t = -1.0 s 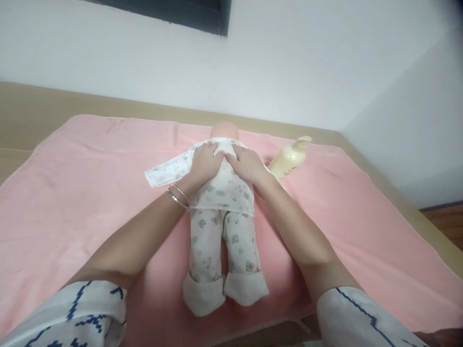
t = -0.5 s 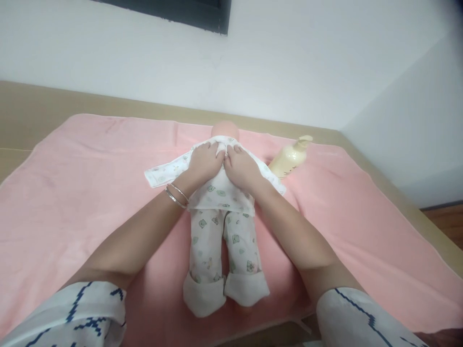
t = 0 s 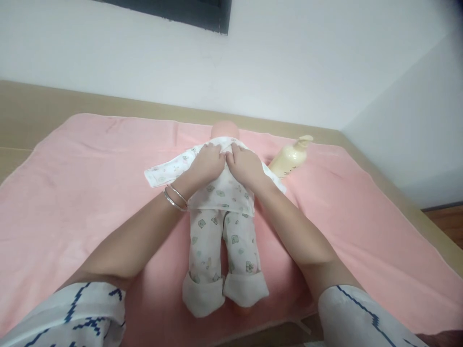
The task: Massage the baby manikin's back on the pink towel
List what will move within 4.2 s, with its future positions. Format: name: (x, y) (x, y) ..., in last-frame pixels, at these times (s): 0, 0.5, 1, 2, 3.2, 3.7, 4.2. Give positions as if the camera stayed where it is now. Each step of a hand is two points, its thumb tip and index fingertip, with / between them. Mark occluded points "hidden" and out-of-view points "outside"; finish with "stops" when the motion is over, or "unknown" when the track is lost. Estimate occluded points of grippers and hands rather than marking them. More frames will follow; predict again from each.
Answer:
left hand: (222, 153)/(222, 159) (221, 154)/(218, 156) (219, 153)/(217, 161) (220, 165)/(219, 162) (222, 160)/(220, 165) (216, 148)/(218, 155) (215, 148)/(219, 148)
right hand: (228, 152)/(231, 152) (227, 155)/(228, 149) (226, 157)/(229, 148) (232, 148)/(228, 144) (235, 144)/(234, 151) (222, 162)/(228, 159) (229, 150)/(231, 143)

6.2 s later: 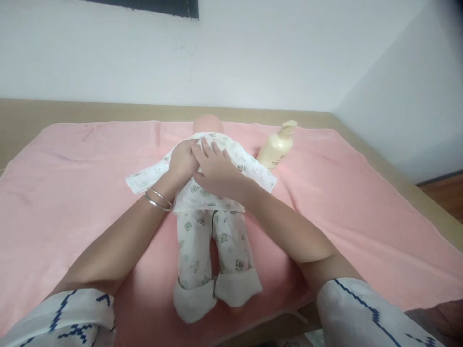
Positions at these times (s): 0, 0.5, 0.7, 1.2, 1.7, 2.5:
right hand: (200, 167)/(192, 144) (266, 100)/(281, 57) (260, 104)/(265, 89) (261, 106)/(260, 120) (270, 121)/(268, 130) (279, 108)/(287, 72)

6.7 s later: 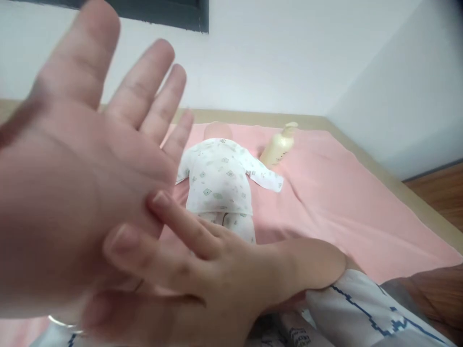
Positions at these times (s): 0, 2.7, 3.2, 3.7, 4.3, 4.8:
right hand: outside/(94, 317) (235, 243)/(211, 191) unknown

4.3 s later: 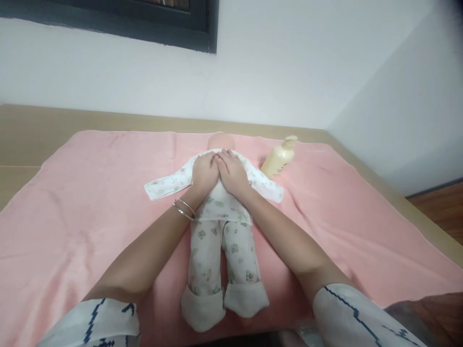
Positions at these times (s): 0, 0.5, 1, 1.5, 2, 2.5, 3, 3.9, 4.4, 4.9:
left hand: (216, 158)/(223, 160) (206, 167)/(210, 159) (205, 167)/(211, 159) (205, 167)/(210, 159) (204, 168)/(211, 161) (205, 167)/(211, 160) (204, 168)/(211, 160) (211, 160)/(211, 153) (221, 173)/(224, 167) (215, 165)/(214, 171)
right hand: (218, 160)/(213, 154) (214, 184)/(214, 166) (223, 168)/(228, 153) (216, 174)/(215, 158) (209, 192)/(208, 173) (224, 165)/(227, 153) (210, 189)/(208, 171) (215, 184)/(218, 166) (224, 166)/(230, 155) (223, 172)/(227, 167)

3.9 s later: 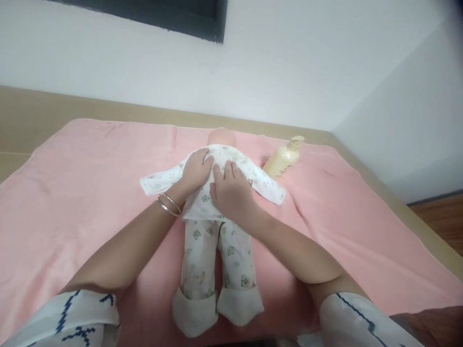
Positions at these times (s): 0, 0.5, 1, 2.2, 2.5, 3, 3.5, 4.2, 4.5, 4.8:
left hand: (211, 156)/(212, 150) (220, 171)/(224, 165) (215, 162)/(214, 168) (214, 158)/(214, 153) (209, 161)/(210, 155) (212, 161)/(215, 153) (214, 160)/(216, 162) (213, 159)/(212, 168) (213, 170)/(213, 177) (214, 159)/(215, 167)
right hand: (214, 182)/(218, 164) (224, 164)/(231, 152) (222, 170)/(227, 164) (223, 164)/(229, 155) (221, 165)/(227, 153) (222, 165)/(228, 159) (222, 163)/(228, 160) (220, 171)/(224, 162) (222, 162)/(228, 156) (220, 166)/(226, 160)

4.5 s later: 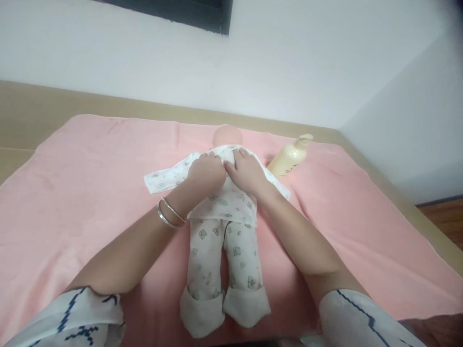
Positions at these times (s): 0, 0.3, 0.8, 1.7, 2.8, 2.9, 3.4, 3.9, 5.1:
left hand: (218, 169)/(217, 176) (219, 157)/(220, 165) (220, 156)/(220, 162) (221, 161)/(223, 161) (221, 161)/(221, 168) (220, 161)/(221, 169) (219, 158)/(219, 162) (220, 158)/(221, 155) (220, 160)/(220, 166)
right hand: (227, 160)/(233, 154) (225, 164)/(231, 159) (225, 164)/(229, 157) (227, 161)/(231, 156) (229, 157)/(232, 155) (229, 157)/(232, 155) (227, 171)/(228, 175) (228, 162)/(231, 149) (229, 163)/(228, 153)

